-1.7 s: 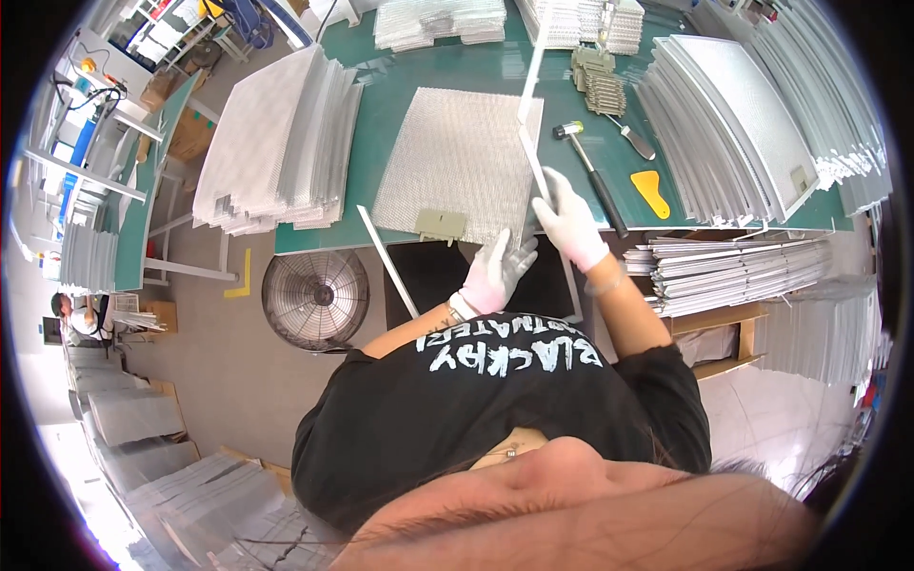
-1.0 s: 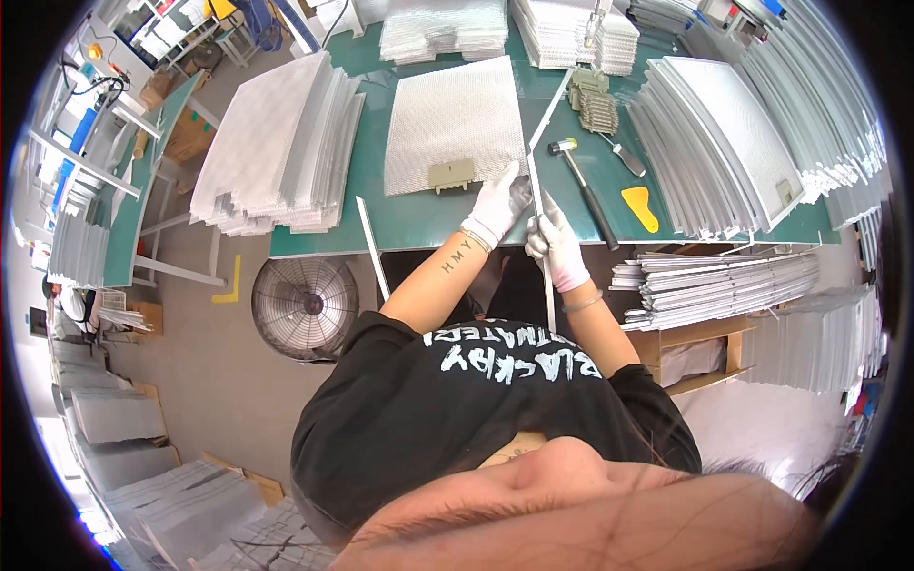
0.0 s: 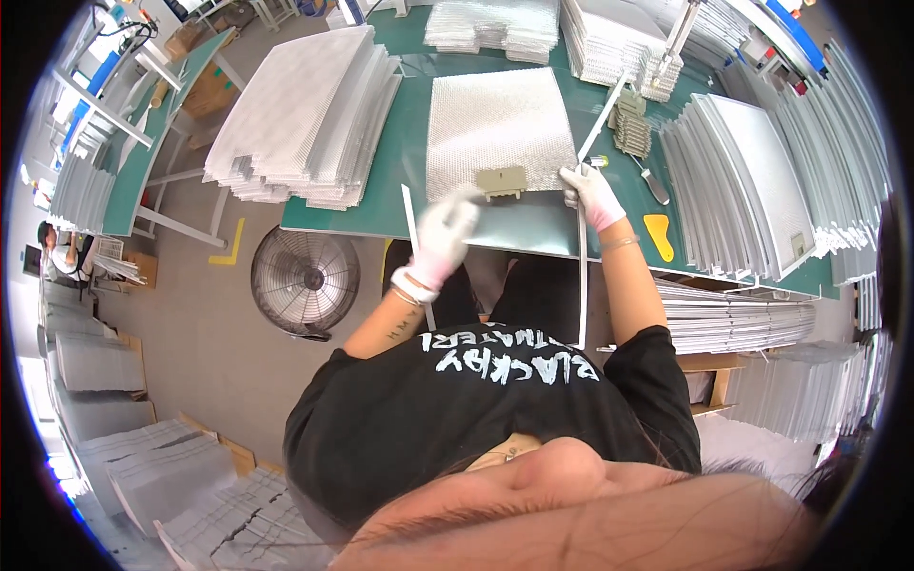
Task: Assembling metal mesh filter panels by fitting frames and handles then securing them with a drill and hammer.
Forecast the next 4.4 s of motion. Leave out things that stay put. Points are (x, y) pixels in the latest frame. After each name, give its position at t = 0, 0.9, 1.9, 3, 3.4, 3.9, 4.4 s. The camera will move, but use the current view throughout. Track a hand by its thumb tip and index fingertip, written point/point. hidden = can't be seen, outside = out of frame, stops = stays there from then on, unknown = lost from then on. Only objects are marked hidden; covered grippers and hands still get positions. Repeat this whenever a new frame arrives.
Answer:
metal mesh filter panel with handle: (500, 131) (473, 104) (513, 73) (511, 117) (513, 186) (512, 250) (506, 113)
aluminium frame strip: (581, 236) (602, 249) (620, 141) (609, 153) (612, 165) (607, 207) (613, 124)
left hand: (476, 211)/(476, 193) (372, 219)/(378, 200) (431, 152)/(430, 127) (383, 111)/(387, 81) (339, 209)/(392, 214) (463, 232)/(495, 214) (425, 67)/(391, 80)
right hand: (558, 169)/(566, 174) (591, 194)/(586, 173) (576, 177)/(580, 151) (634, 105)/(628, 87) (647, 188)/(636, 185) (646, 249)/(631, 241) (526, 204)/(590, 165)

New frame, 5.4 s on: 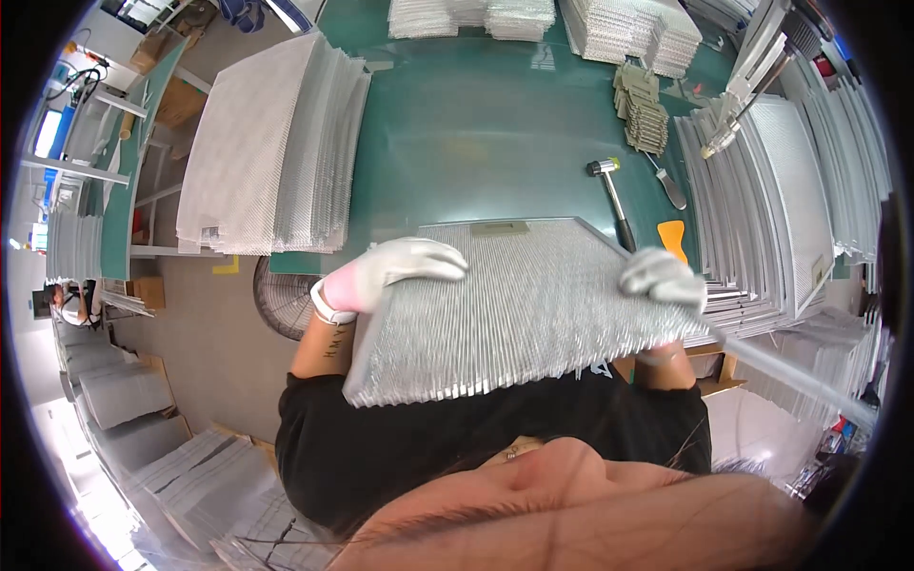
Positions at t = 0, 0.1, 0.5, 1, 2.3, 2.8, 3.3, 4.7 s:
metal mesh filter panel with handle: (517, 307) (514, 325) (506, 315) (502, 172) (478, 190) (473, 177) (470, 180) (436, 154)
aluminium frame strip: (620, 251) (615, 263) (609, 256) (620, 207) (446, 108) (425, 86) (426, 92) (422, 104)
left hand: (428, 306)/(459, 278) (437, 290)/(462, 258) (410, 241)/(422, 219) (369, 167)/(357, 159) (380, 131)/(287, 104) (355, 101)/(324, 83) (351, 109)/(325, 86) (620, 182)/(649, 173)
right hand: (668, 329)/(653, 296) (652, 345)/(642, 321) (649, 335)/(643, 308) (634, 151)/(639, 144) (582, 140)/(518, 99) (577, 124)/(493, 78) (573, 127)/(492, 83) (637, 231)/(639, 212)

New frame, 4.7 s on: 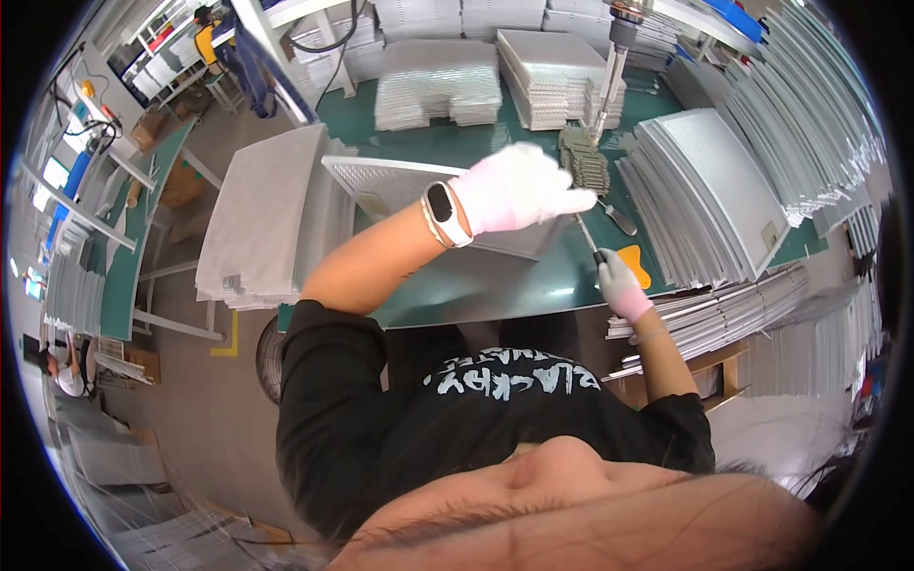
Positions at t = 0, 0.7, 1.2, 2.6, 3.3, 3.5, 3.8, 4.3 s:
metal mesh filter panel with handle: (426, 203) (448, 191) (442, 191) (437, 176) (453, 246) (455, 286) (488, 315) (528, 333)
aluminium frame strip: (414, 167) (442, 158) (444, 159) (424, 137) (506, 220) (517, 266) (554, 306) (564, 316)
black-handled mallet: (590, 240) (717, 178) (586, 245) stops
orange drill with screw feeder: (626, 21) (626, 21) (626, 21) (599, 90) (636, 62) (620, 66) (610, 88) (586, 153)
left hand: (560, 204)/(580, 192) (563, 197)/(537, 182) (582, 194)/(558, 193) (580, 193)/(576, 181) (478, 346)/(463, 333) (424, 382)/(426, 377) (479, 265)/(471, 234) (509, 321)/(498, 305)
right hand: (601, 264)/(601, 249) (700, 240)/(711, 187) (616, 186)/(625, 145) (623, 39)/(552, 22) outside outside (648, 27)/(623, 8) (597, 129)/(573, 134)

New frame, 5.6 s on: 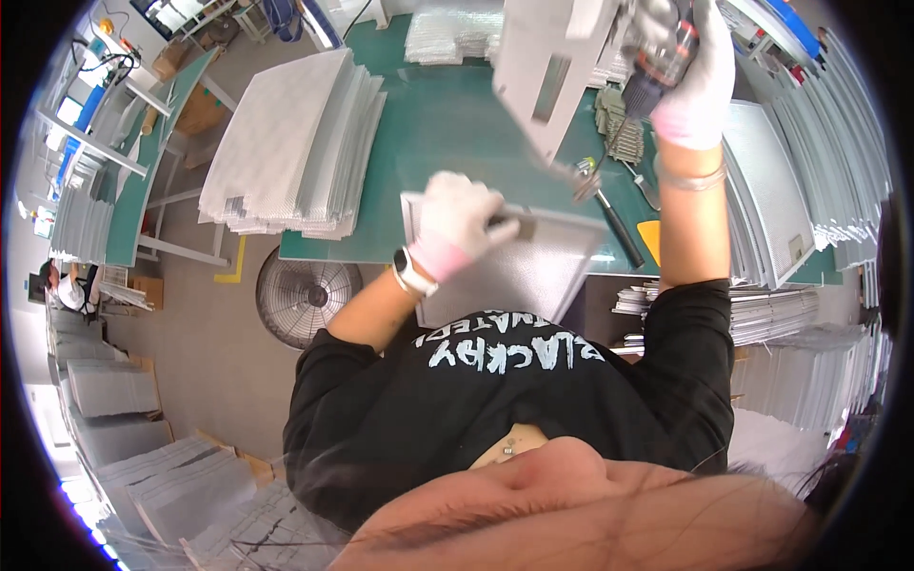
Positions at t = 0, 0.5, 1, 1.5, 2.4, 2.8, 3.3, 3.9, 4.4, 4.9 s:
metal mesh filter panel with handle: (511, 264) (477, 208) (474, 206) (472, 212) (490, 181) (490, 181) (489, 182) (488, 181) (483, 185) (480, 207)
aluminium frame strip: (583, 271) (545, 205) (544, 202) (546, 186) (558, 181) (558, 181) (558, 181) (562, 191) (557, 189) (570, 227)
black-handled mallet: (611, 214) (611, 214) (528, 133) (444, 139) (456, 263) (594, 294) (629, 249) (635, 221) stops
orange drill with screw feeder: (660, 57) (683, 50) stops
left hand: (510, 224)/(490, 214) (440, 197)/(433, 174) (387, 285)/(404, 279) (415, 286)/(422, 284) (407, 279)/(417, 274) (414, 279)/(423, 276) (490, 272)/(493, 255) (502, 288)/(500, 283) (506, 284)/(499, 277) (509, 304)/(508, 300)
right hand: (709, 7)/outside (673, 172)/(682, 147) (548, 166)/(542, 135) (466, 163)/(450, 138) (501, 291)/(473, 261) (596, 321)/(590, 295) (634, 284)/(633, 255) (501, 145)/(515, 109) (513, 132)/(528, 100) (529, 156)/(526, 127)

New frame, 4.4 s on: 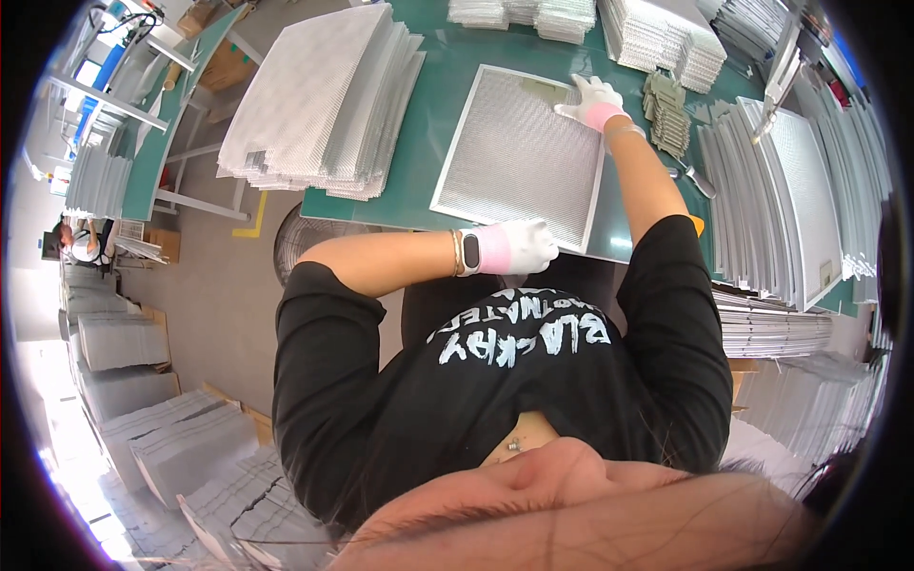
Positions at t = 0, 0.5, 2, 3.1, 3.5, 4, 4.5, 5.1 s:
metal mesh filter panel with handle: (523, 157) (520, 179) hidden hidden hidden hidden hidden hidden
aluminium frame strip: (598, 171) (610, 213) hidden hidden hidden hidden hidden hidden
notched fine mesh sheet: hidden (305, 93) (308, 74) (313, 21) (545, 150) (534, 131) stops
notched coarse mesh sheet: hidden hidden hidden hidden outside outside outside (538, 94)
left hand: (537, 263)/(531, 255) (538, 284)/(538, 280) (309, 153)/(270, 155) (239, 137)/(230, 106) (558, 257)/(538, 229) (516, 190)/(515, 149) (510, 180)/(513, 146) (467, 175)/(447, 149)
right hand: (558, 106)/(576, 76) (579, 134)/(577, 102) unknown

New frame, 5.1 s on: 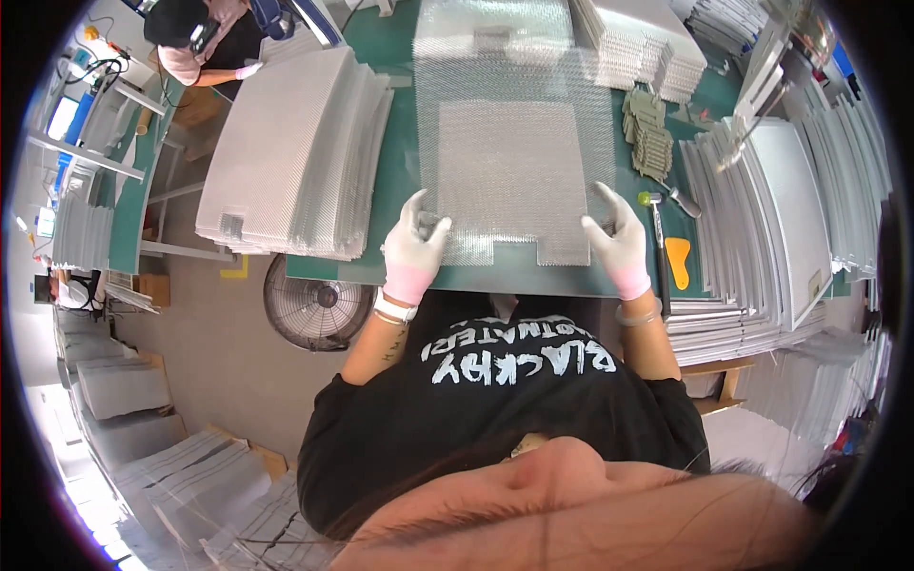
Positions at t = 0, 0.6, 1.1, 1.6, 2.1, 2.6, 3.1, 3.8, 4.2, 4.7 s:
notched coarse mesh sheet: (514, 143) (513, 176) (512, 174) (517, 174) (517, 174) (517, 174) hidden hidden hidden hidden
notched coarse mesh sheet: (636, 26) (636, 26) (636, 26) (634, 15) outside (474, 89) (516, 170) (517, 180) (523, 204) (520, 205)
left hand: (448, 225)/(425, 198) (455, 229)/(435, 201) (456, 228)/(432, 199) (466, 224)/(451, 181) (455, 246)/(439, 204) (468, 189)/(465, 166) (477, 220)/(445, 176) (470, 214)/(462, 163) (482, 260)/(477, 213) (480, 319)/(485, 316)
right hand: (590, 219)/(599, 183) (568, 228)/(583, 195) (569, 227)/(581, 196) (607, 25)/(633, 32) outside/(707, 3) (543, 247)/(575, 193) (577, 223)/(596, 183) (610, 191)/(616, 179) (640, 165)/(643, 156) (635, 135)/(653, 128)

